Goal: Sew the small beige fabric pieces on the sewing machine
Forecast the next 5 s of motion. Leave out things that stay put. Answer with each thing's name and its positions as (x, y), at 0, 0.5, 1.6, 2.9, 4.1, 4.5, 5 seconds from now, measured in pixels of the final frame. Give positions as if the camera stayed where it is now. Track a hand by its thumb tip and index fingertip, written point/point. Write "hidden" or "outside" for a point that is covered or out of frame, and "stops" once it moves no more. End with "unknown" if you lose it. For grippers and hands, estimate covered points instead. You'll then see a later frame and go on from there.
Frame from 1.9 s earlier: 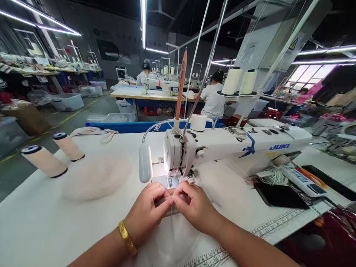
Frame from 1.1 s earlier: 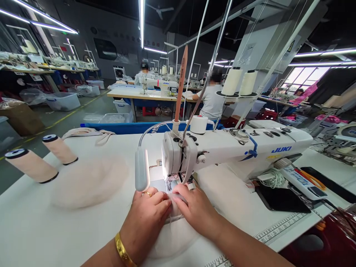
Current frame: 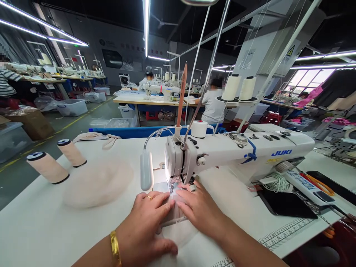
sheer beige fabric piece: (176, 214) (176, 195) (173, 193) (176, 216) (176, 192) (175, 194) (176, 209)
left hand: (174, 244)/(176, 207) (165, 202)/(167, 204) (170, 192)/(169, 201) (164, 218)/(170, 232) (165, 196)/(171, 203) (165, 195)/(171, 199) (166, 205)/(175, 213)
right hand: (180, 203)/(177, 201) (186, 193)/(180, 196) (182, 193)/(177, 196) (186, 219)/(191, 222) (185, 191)/(176, 192) (188, 194)/(177, 191) (185, 209)/(180, 212)

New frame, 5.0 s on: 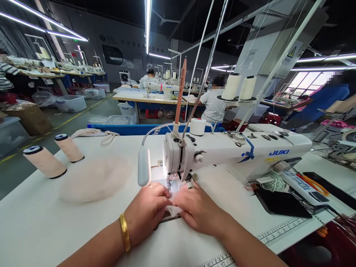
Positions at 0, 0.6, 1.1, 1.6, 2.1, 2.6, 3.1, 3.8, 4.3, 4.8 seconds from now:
sheer beige fabric piece: (173, 205) (172, 204) (172, 199) (171, 198) (170, 196) (169, 191) (169, 214) (173, 208) (174, 206) (171, 200)
left hand: (163, 202)/(171, 210) (161, 201)/(169, 211) (162, 199)/(167, 210) (162, 199)/(167, 210) (161, 193)/(165, 204) (163, 194)/(165, 193) (160, 201)/(163, 210) (164, 202)/(171, 205) (165, 206)/(172, 217) (162, 205)/(172, 213)
right hand: (182, 206)/(177, 209) (180, 209)/(177, 211) (180, 204)/(175, 207) (181, 201)/(176, 206) (179, 198)/(176, 203) (179, 197)/(172, 197) (181, 206)/(178, 213) (186, 202)/(175, 203) (185, 203)/(176, 207) (182, 204)/(178, 211)

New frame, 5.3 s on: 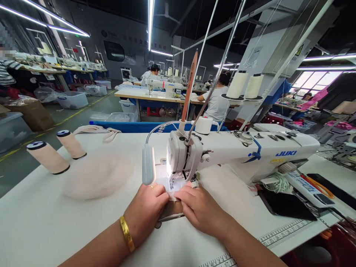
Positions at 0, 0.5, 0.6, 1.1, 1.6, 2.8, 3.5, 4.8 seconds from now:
sheer beige fabric piece: (172, 195) (173, 195) (173, 198) (173, 193) (171, 188) (161, 215) (171, 210) (171, 213)
left hand: (163, 196)/(163, 209) (163, 197)/(168, 209) (163, 202)/(167, 215) (162, 197)/(170, 206) (162, 189)/(169, 188) (152, 193)/(152, 201) (162, 195)/(172, 187) (163, 195)/(170, 198)
right hand: (186, 202)/(177, 205) (182, 199)/(182, 208) (183, 201)/(183, 210) (184, 198)/(182, 206) (183, 194)/(174, 191) outside (176, 197)/(176, 201) (175, 201)/(169, 196)

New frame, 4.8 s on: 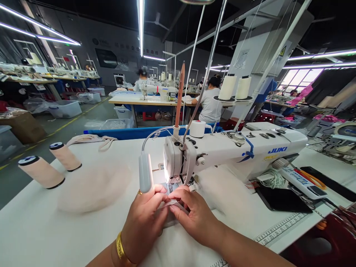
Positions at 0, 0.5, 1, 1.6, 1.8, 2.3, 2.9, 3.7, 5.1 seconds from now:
sheer beige fabric piece: (172, 219) (172, 219) (173, 230) (180, 235) (183, 229) (180, 221) (181, 218) (176, 213) (174, 209)
left hand: (163, 201)/(170, 204) (162, 202)/(172, 197) (165, 212)/(172, 222) (167, 209)/(169, 216) (169, 211)/(172, 222) (172, 211)/(177, 207) (172, 212)/(177, 201) (170, 209)/(177, 217) (166, 198)/(173, 203)
right hand: (175, 206)/(169, 202) (176, 204)/(176, 208) (179, 216)/(181, 224) (176, 206)/(179, 208) (178, 201)/(181, 202) (181, 202)/(177, 208) (181, 197)/(178, 200) (180, 222)/(187, 221) (181, 204)/(180, 210)

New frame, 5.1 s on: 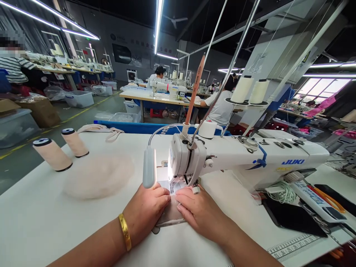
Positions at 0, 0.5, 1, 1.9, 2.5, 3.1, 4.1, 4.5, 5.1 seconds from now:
sheer beige fabric piece: (174, 208) (173, 203) (171, 201) (174, 205) (174, 204) (172, 199) (172, 195) (172, 194) (171, 191)
left hand: (166, 196)/(173, 202) (166, 191)/(171, 197) (163, 195)/(161, 195) (168, 206)/(167, 218) (164, 207)/(170, 222) (161, 208)/(172, 215) (162, 198)/(169, 207) (162, 197)/(165, 208) (166, 185)/(166, 194)
right hand: (181, 204)/(180, 210) (181, 200)/(176, 197) (182, 203)/(172, 200) (185, 208)/(180, 213) (185, 205)/(181, 212) (185, 204)/(182, 213) (186, 201)/(176, 204) (184, 201)/(174, 203) (181, 193)/(177, 198)

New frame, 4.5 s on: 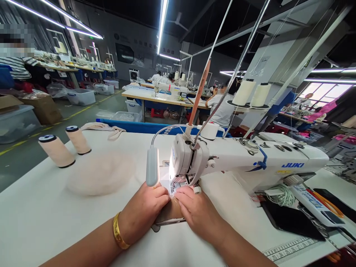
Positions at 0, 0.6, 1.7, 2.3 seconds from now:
left hand: (163, 196)/(166, 207) (168, 184)/(167, 193) (168, 188)/(167, 195) (170, 189)/(165, 192)
right hand: (184, 200)/(175, 202) (182, 192)/(178, 197) (179, 190)/(177, 195) (174, 189)/(174, 191)

